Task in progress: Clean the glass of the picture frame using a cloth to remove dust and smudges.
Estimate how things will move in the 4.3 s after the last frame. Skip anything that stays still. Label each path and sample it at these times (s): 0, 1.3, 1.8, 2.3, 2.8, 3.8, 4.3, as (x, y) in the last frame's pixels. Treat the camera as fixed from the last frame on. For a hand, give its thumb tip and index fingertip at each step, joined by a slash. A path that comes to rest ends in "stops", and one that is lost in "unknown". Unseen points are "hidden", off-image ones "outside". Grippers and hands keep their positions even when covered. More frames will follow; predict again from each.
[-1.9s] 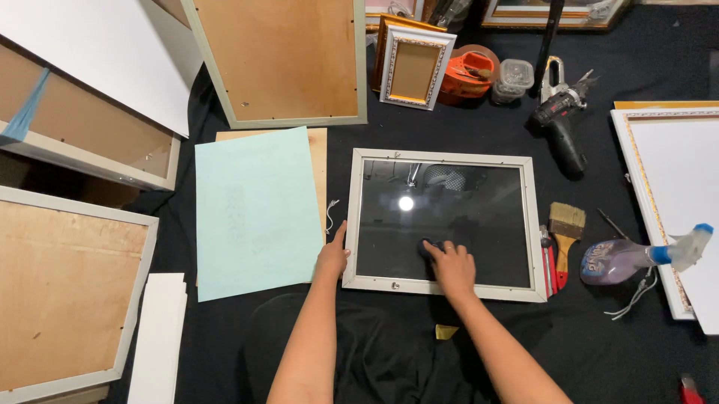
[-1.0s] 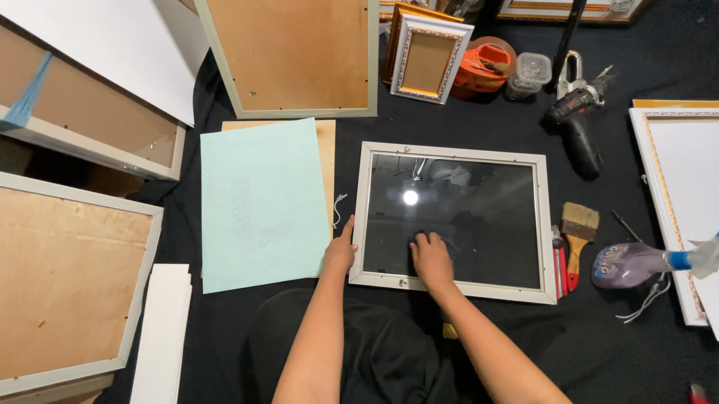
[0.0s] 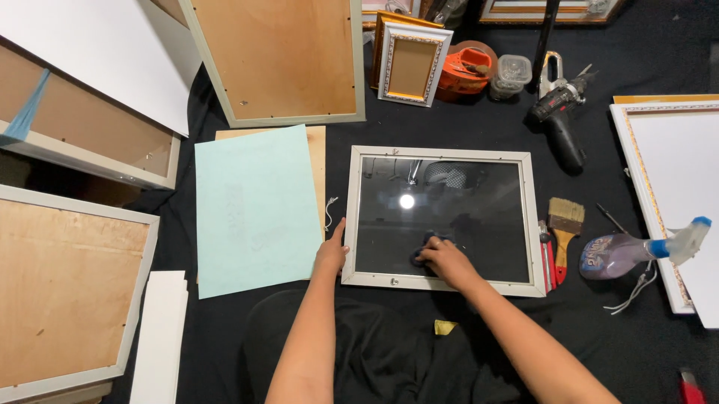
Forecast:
dark blue cleaning cloth: (431, 249) (401, 255) (379, 255) (407, 256) (462, 258) (429, 261) (398, 251)
right hand: (427, 263)/(423, 261) (393, 273)/(390, 271) (375, 274)/(371, 275) (410, 274)/(405, 277) (469, 278)/(463, 277) (428, 272)/(424, 265) (398, 260)/(389, 250)

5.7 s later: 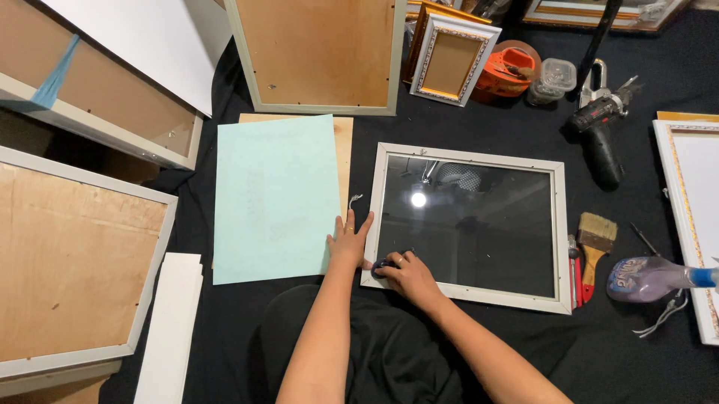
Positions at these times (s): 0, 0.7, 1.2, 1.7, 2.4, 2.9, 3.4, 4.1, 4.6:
dark blue cleaning cloth: (390, 264) (395, 197) (402, 162) (398, 209) (392, 247) (408, 162) (410, 198) (416, 223) (423, 158)
left hand: (370, 267)/(372, 215) (372, 271)/(374, 215) (372, 272)/(374, 217) (369, 270)/(373, 214) (360, 259)/(370, 210) stops
right hand: (390, 275)/(382, 273) (398, 203)/(391, 198) (403, 168)/(396, 160) (397, 219)/(387, 206) (398, 255)/(390, 252) (404, 169)/(399, 163) (410, 208)/(398, 199) (421, 228)/(407, 225) (425, 164)/(416, 157)

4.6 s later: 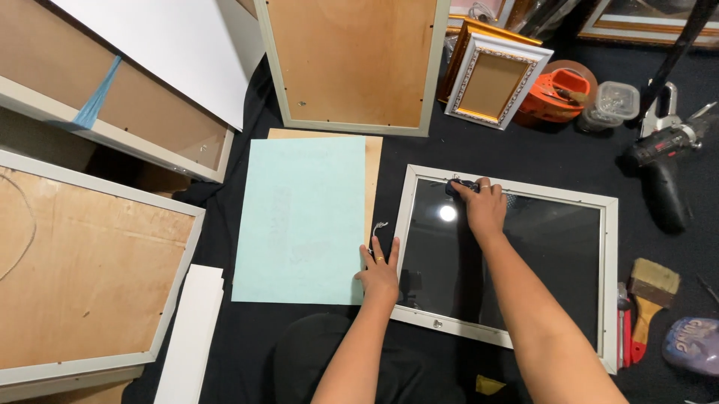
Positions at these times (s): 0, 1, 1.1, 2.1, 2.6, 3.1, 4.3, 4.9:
dark blue cleaning cloth: (462, 187) (469, 296) (470, 268) (477, 229) (481, 296) (495, 202) (506, 283) (508, 189)
left hand: (382, 294)/(394, 241) (388, 286)/(399, 236) (385, 285)/(398, 237) (382, 284)/(395, 237) (382, 286)/(396, 234) (382, 284)/(394, 237) (386, 279)/(395, 233) (392, 275)/(391, 234)
right hand: (464, 194)/(454, 185) (485, 306)/(457, 293) (478, 277)/(460, 271) (479, 238)/(465, 229) (498, 308)/(471, 295) (499, 209)/(493, 196) (521, 291)/(509, 280) (516, 193)/(514, 185)

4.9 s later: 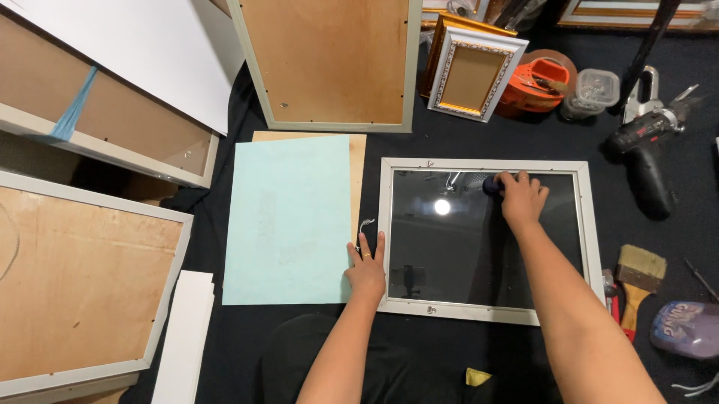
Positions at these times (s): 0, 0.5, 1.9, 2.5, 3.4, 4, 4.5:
dark blue cleaning cloth: (495, 185) (498, 183) (513, 207) (523, 256) (540, 217) (538, 262) (535, 308)
left hand: (382, 277)/(379, 236) (379, 293)/(379, 236) (357, 291)/(374, 239) (361, 293)/(378, 239) (361, 295)/(376, 238) (359, 290)/(378, 237) (360, 288)/(378, 235)
right hand: (504, 189)/(501, 181) (501, 195)/(503, 183) (524, 215)/(520, 205) (532, 270)/(527, 255) (556, 225)/(544, 215) (555, 274)/(541, 266) (557, 313)/(538, 307)

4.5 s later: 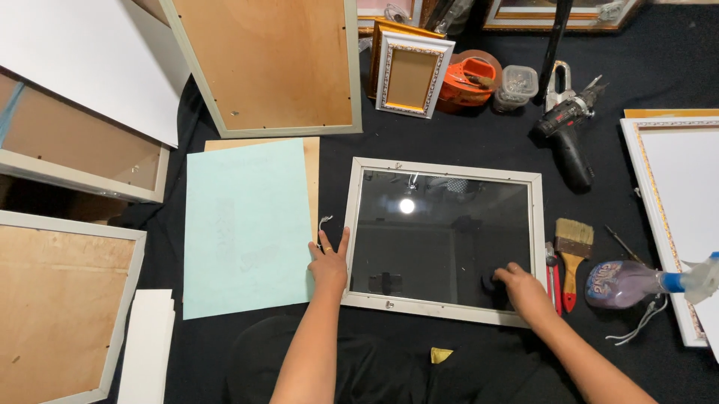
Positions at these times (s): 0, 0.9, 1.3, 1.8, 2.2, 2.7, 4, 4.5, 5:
dark blue cleaning cloth: (493, 282) (509, 184) (507, 198) (507, 200) (507, 226) (508, 268) (372, 272) (495, 255) (453, 258)
left hand: (331, 284)/(344, 231) (330, 281)/(342, 230) (329, 280)/(342, 229) (332, 280)/(343, 229) (334, 283)/(342, 231) (337, 285)/(342, 230) (331, 287)/(328, 246) (325, 281)/(322, 252) (335, 280)/(327, 255)
right hand: (513, 283)/(496, 281) (509, 192)/(517, 181) (506, 203)/(515, 200) (506, 198)/(527, 190) (506, 226)/(525, 217) (509, 269)/(527, 259) (383, 284)/(373, 279) (503, 268)/(499, 253) (444, 272)/(449, 255)

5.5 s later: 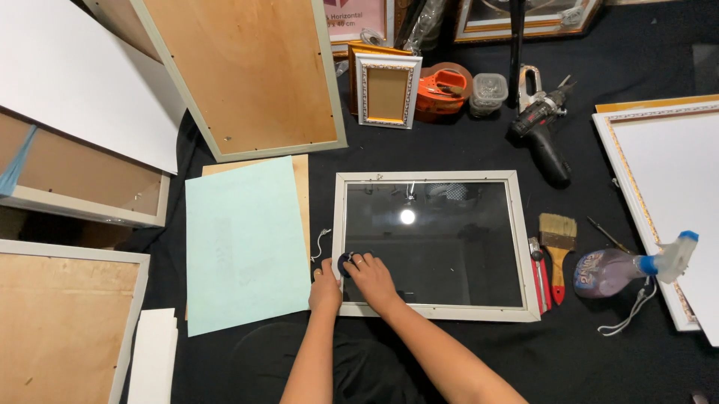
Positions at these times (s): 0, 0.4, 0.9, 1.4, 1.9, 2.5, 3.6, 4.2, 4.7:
dark blue cleaning cloth: (347, 263) (426, 237) (488, 233) (350, 245) (423, 220) (458, 213) (499, 197) (497, 198) (425, 198)
right hand: (354, 271)/(346, 265) (432, 254)/(425, 235) (480, 244)/(491, 228) (352, 261)/(349, 245) (428, 231)/(424, 217) (452, 224)/(460, 211) (498, 204)/(506, 193) (494, 206)/(504, 193) (417, 208)/(427, 193)

